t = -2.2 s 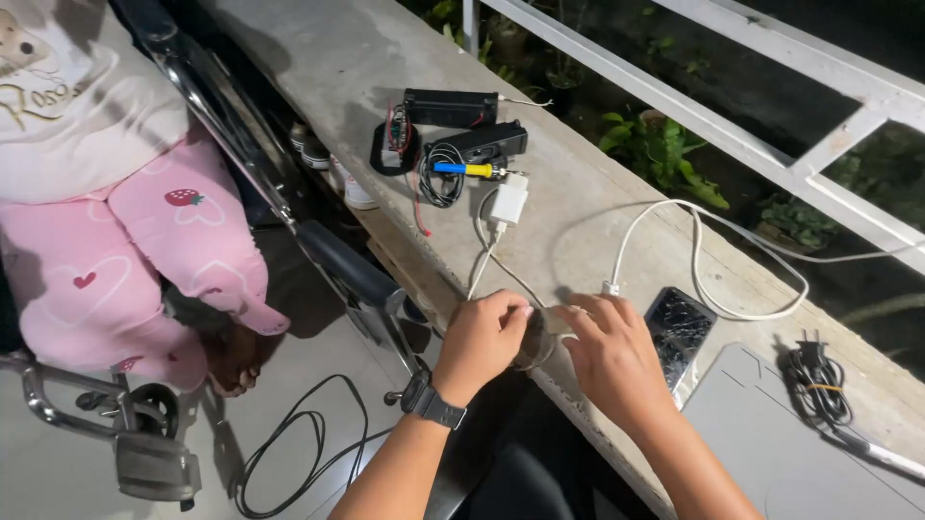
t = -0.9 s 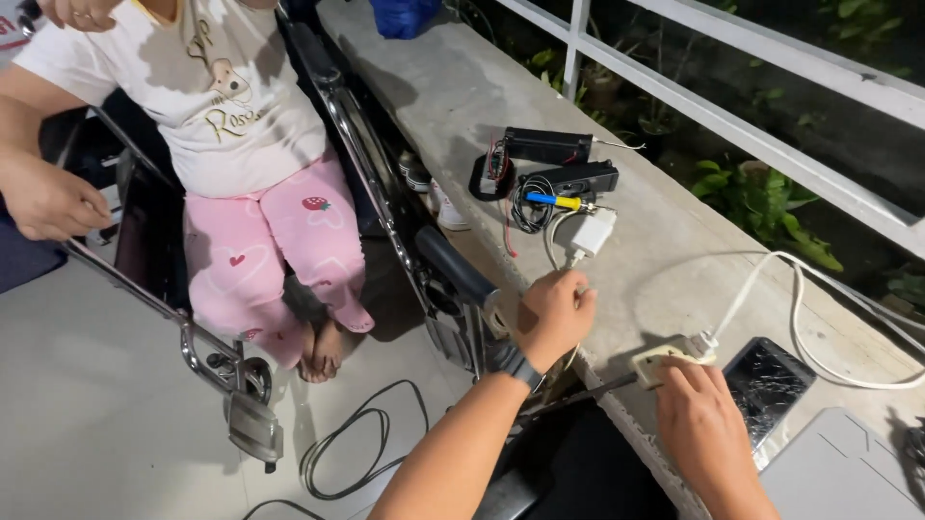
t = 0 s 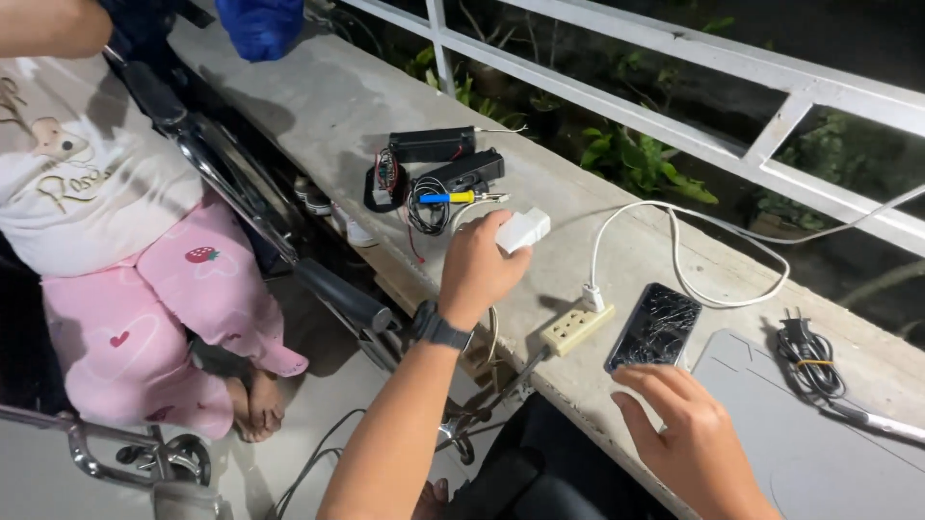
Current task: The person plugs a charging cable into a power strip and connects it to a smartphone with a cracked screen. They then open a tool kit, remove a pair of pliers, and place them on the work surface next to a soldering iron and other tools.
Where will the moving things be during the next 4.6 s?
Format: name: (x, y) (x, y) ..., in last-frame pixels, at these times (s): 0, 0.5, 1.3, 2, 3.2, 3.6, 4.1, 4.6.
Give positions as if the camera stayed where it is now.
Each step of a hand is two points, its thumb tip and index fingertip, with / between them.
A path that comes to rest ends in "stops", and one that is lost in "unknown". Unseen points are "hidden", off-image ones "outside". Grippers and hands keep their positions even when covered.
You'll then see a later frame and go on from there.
white charger adapter: (523, 230) (524, 285) (570, 264) (584, 283) (585, 302) stops
white charging cable: (493, 329) (504, 350) (514, 265) (514, 265) (518, 295) (489, 326) (450, 365) (419, 383)
left hand: (521, 250)/(511, 218) (536, 290)/(527, 246) (538, 344)/(489, 275) (568, 359)/(522, 288) (525, 318)/(505, 288) (496, 345)/(490, 333) (483, 389)/(487, 396) (467, 413)/(518, 404)
right hand: (618, 397)/(612, 381) (546, 313)/(535, 274) (566, 276)/(605, 289) (581, 298)/(602, 305) (584, 315)/(599, 298) (582, 319)/(602, 298) (564, 381)/(557, 377) (516, 437)/(494, 430)

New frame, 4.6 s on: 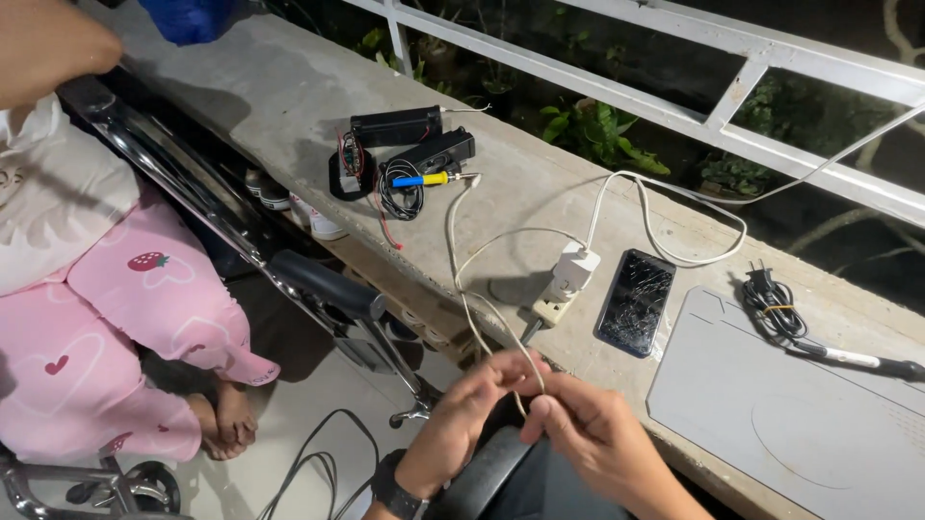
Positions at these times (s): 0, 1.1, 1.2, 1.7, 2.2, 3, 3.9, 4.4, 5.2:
white charging cable: (506, 332) (516, 440) (555, 457) (653, 436) (691, 462) (637, 412) (600, 410) (575, 408) (558, 406)
smartphone with cracked screen: (634, 302) (634, 302) (634, 302) (634, 302) (671, 295) (755, 376) (770, 377) (756, 370) (766, 391)
left hand: (491, 382)/(536, 369) (440, 367)/(459, 366) (475, 391)/(491, 409) (673, 341)/(647, 298) (691, 320)/(645, 264) (764, 343)/(751, 356) (801, 367)/(771, 373) (797, 378)/(747, 358) (701, 340)/(745, 354)
right hand: (537, 401)/(513, 399) (774, 444)/(757, 431) (768, 426)/(753, 414) (773, 454)/(765, 435) (840, 475)/(824, 463) (835, 473)/(844, 471) (818, 478)/(825, 476) (801, 472)/(789, 442) (795, 486)/(786, 450)

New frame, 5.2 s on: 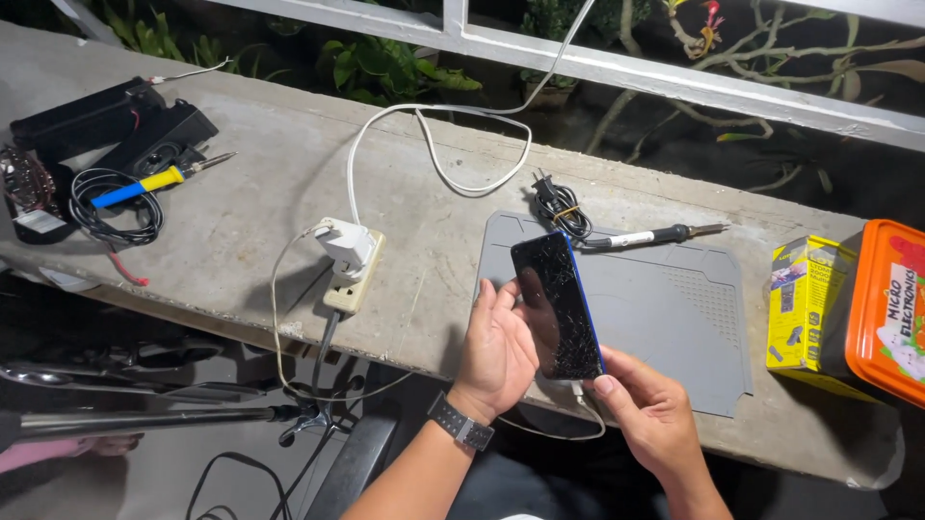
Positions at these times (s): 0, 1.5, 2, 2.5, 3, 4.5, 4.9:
smartphone with cracked screen: (556, 306) (557, 314) (567, 339) (592, 384) (572, 344) (550, 318) (548, 320)
left hand: (485, 279)/(534, 275) (491, 282)/(539, 277) (571, 352)/(562, 313) (602, 402)/(595, 349) (548, 309)/(571, 296) (520, 276)/(581, 306) (514, 281)/(571, 287)
right hand: (600, 382)/(591, 350) (596, 393)/(588, 359) (616, 387)/(603, 357) (619, 407)/(625, 348) (571, 373)/(575, 319) (616, 357)/(575, 336) (600, 347)/(585, 327)

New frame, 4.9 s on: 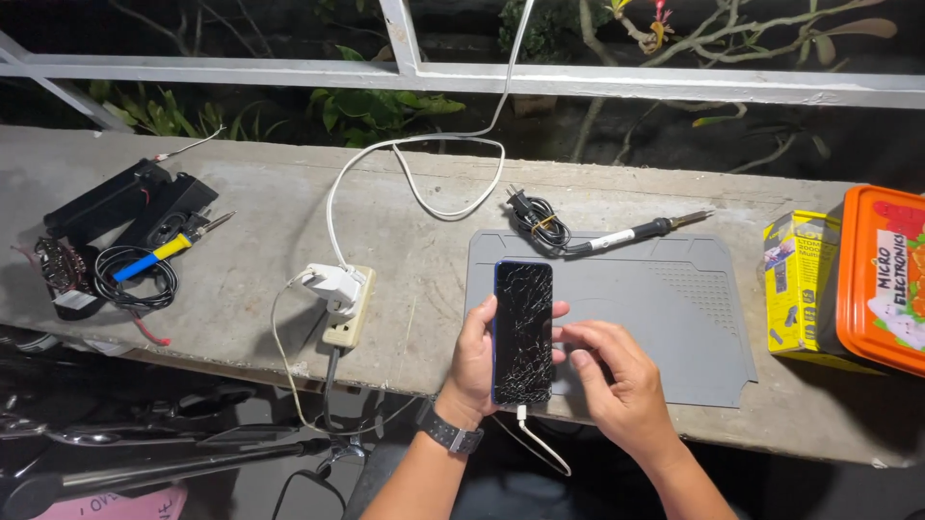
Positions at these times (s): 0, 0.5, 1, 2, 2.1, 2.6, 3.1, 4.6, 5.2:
smartphone with cracked screen: (523, 332) (516, 328) (532, 347) (534, 345) (534, 345) (549, 352) (551, 350) (564, 338) (558, 337)
left hand: (493, 297)/(550, 295) (476, 298)/(533, 281) (489, 317)/(558, 306) (495, 312)/(559, 301) (495, 312)/(559, 301) (511, 317)/(557, 326) (511, 313)/(545, 331) (535, 302)/(516, 339) (521, 325)/(519, 304)
right hand: (579, 352)/(564, 333) (560, 419)/(547, 407) (553, 425)/(539, 445) (546, 428)/(526, 431) (546, 427)/(527, 433) (596, 387)/(583, 361) (594, 392)/(583, 366) (598, 375)/(587, 354) (595, 366)/(582, 353)

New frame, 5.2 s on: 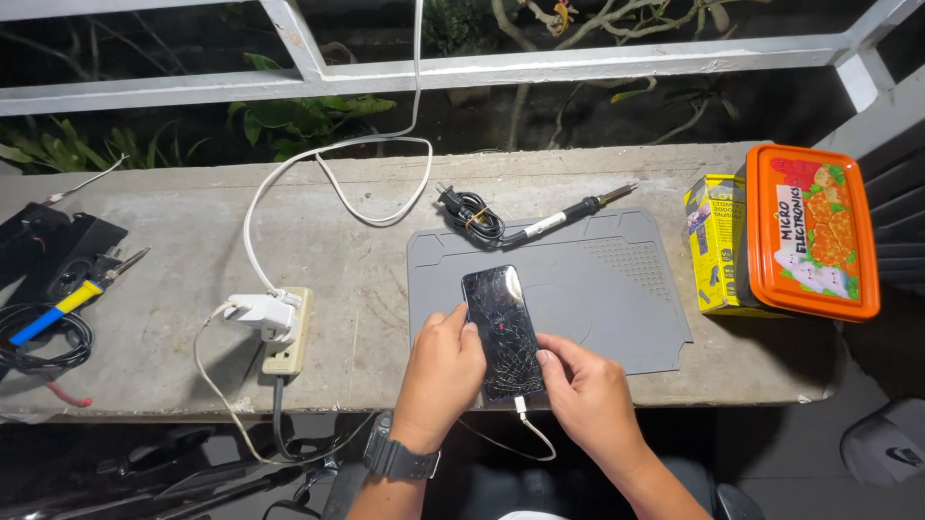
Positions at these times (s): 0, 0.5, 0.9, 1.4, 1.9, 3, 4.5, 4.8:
smartphone with cracked screen: (503, 332) (495, 331) (466, 329) (384, 285) (381, 294) stops
black soldering iron with coiled cord: (541, 227) (541, 227) (541, 227) (541, 227) (541, 227) (527, 232) (559, 262) (556, 276)
yellow rubber band: (476, 217) (476, 217) (476, 217) (476, 217) (476, 217) hidden hidden (529, 339)
left hand: (466, 324)/(465, 303) (467, 331)/(458, 302) (454, 325)/(442, 300) (354, 305)/(356, 273) (354, 314)/(356, 282) (463, 236)/(478, 211) (524, 311)/(528, 283) (528, 298)/(538, 309)
right hand: (543, 355)/(530, 343) (532, 356)/(526, 340) (485, 365)/(483, 328) (396, 312)/(405, 285) (396, 320)/(389, 311) (559, 232)/(540, 211) (534, 318)/(528, 321) (536, 343)/(532, 346)

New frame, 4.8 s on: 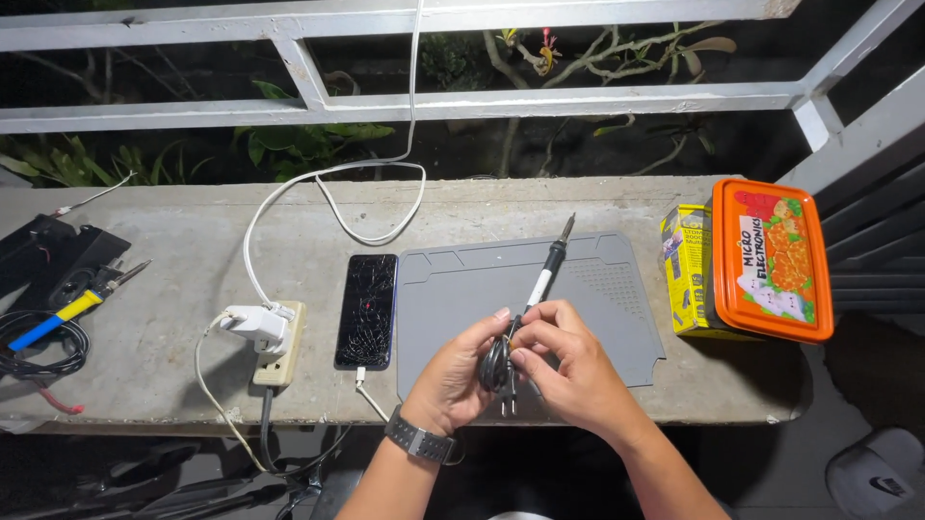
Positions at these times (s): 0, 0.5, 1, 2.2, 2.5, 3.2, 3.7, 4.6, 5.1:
black soldering iron with coiled cord: (538, 292) (534, 289) (526, 273) (484, 258) (505, 278) stops
yellow rubber band: (510, 351) (525, 364) (541, 379) hidden hidden (545, 356) (538, 371) (504, 354) (489, 345)
left hand: (510, 312)/(520, 323) (539, 337)/(535, 344) (536, 308)/(513, 328) (489, 276)/(489, 263) (519, 320)/(508, 315) (561, 379)/(559, 346) (521, 363)/(515, 368) (494, 353)/(495, 356) (458, 335)/(459, 333)
right hand: (516, 355)/(513, 358) (537, 375)/(539, 383) (543, 396)/(558, 395) (573, 374)/(578, 378) (604, 337)/(595, 332) (549, 357)/(550, 357) (556, 370)/(545, 350) (520, 353)/(514, 338) (516, 354)/(506, 343)

